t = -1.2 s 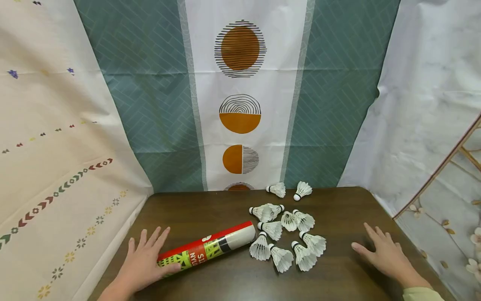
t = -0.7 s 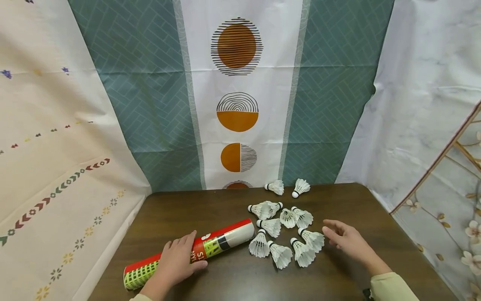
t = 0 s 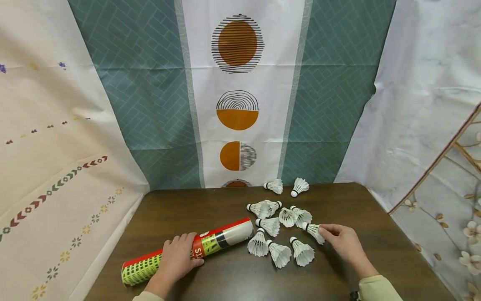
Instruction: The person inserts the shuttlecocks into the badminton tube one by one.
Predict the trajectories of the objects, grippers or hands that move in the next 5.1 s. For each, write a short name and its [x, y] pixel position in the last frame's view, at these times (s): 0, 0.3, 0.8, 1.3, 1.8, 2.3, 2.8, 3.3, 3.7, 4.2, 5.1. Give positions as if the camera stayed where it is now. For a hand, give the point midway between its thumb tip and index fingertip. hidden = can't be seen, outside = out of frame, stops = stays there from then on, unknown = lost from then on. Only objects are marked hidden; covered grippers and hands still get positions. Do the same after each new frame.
red badminton tube: [189, 251] [189, 242] [199, 239] [200, 238] [199, 239] [199, 240] [198, 241] [201, 243] stops
white shuttlecock: [314, 232] [310, 219] [267, 221] [266, 219] hidden hidden hidden hidden hidden hidden hidden
white shuttlecock: [302, 252] [302, 252] [302, 252] [302, 252] [302, 252] [302, 252] [297, 238] [286, 219] [270, 224] [266, 225] hidden
left hand: [198, 250] [195, 243] [204, 240] [206, 240] [204, 241] [205, 241] [204, 243] [206, 244] stops
right hand: [317, 229] [315, 220] [272, 224] [261, 228] [275, 222] [301, 239] [297, 235] [293, 219] [275, 222] [265, 225] [261, 227]

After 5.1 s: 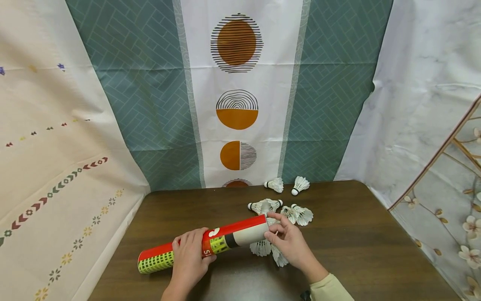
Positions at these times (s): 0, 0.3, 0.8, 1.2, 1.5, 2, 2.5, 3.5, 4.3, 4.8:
white shuttlecock: [279, 257] [279, 257] [279, 257] [280, 241] [286, 221] [277, 224] [270, 222] hidden hidden hidden
right hand: [263, 225] [263, 223] [277, 228] [275, 233] [288, 218] [276, 219] [272, 220] [284, 215] [299, 214] [298, 212]

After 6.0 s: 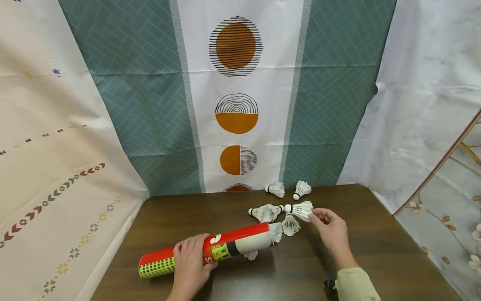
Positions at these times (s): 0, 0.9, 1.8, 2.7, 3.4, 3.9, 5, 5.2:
white shuttlecock: [300, 210] [281, 231] hidden hidden hidden hidden hidden hidden
white shuttlecock: [251, 255] [251, 255] [251, 255] [272, 245] [287, 232] [280, 231] hidden hidden
right hand: [309, 213] [277, 229] [282, 221] [273, 238] [298, 221] [280, 226] [300, 220] [296, 221]

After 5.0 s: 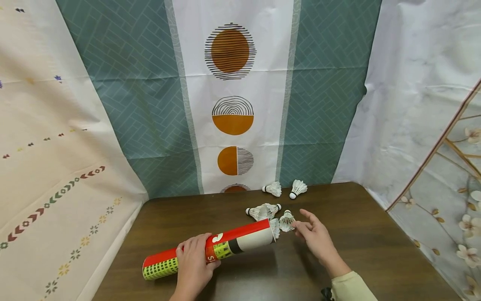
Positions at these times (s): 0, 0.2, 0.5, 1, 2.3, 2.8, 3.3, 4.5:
white shuttlecock: [287, 221] [287, 221] [290, 220] [290, 221] [274, 230] hidden hidden hidden
white shuttlecock: [298, 188] [298, 188] [298, 188] [298, 188] [298, 188] [298, 188] [296, 190] [292, 224]
right hand: [295, 216] [292, 218] [292, 217] [290, 217] [266, 234] [288, 211] [296, 191] [301, 222]

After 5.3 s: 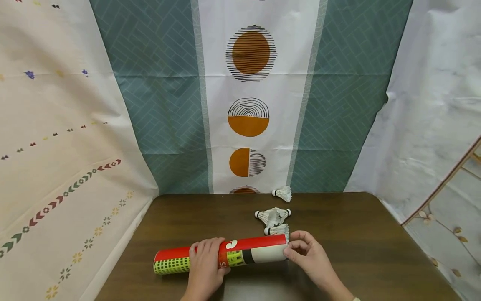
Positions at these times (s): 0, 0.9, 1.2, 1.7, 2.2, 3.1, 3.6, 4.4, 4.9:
white shuttlecock: [278, 232] [278, 232] [278, 232] [278, 232] [278, 232] [278, 232] [278, 232] [275, 234] [291, 244]
right hand: [285, 245] [280, 240] [278, 243] [278, 245] [282, 242] [281, 229] [280, 227] [280, 234] [291, 243]

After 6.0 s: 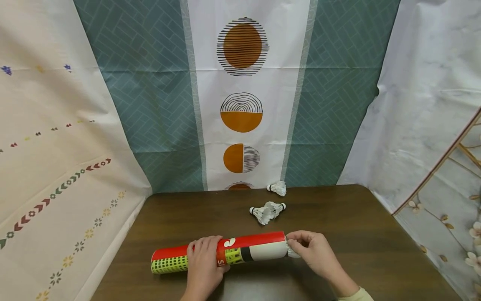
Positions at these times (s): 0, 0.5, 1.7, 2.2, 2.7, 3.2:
white shuttlecock: [261, 215] [261, 215] [261, 215] [257, 209] [286, 223] [289, 244]
right hand: [285, 241] [282, 235] [266, 213] [253, 213] [288, 220] [284, 243]

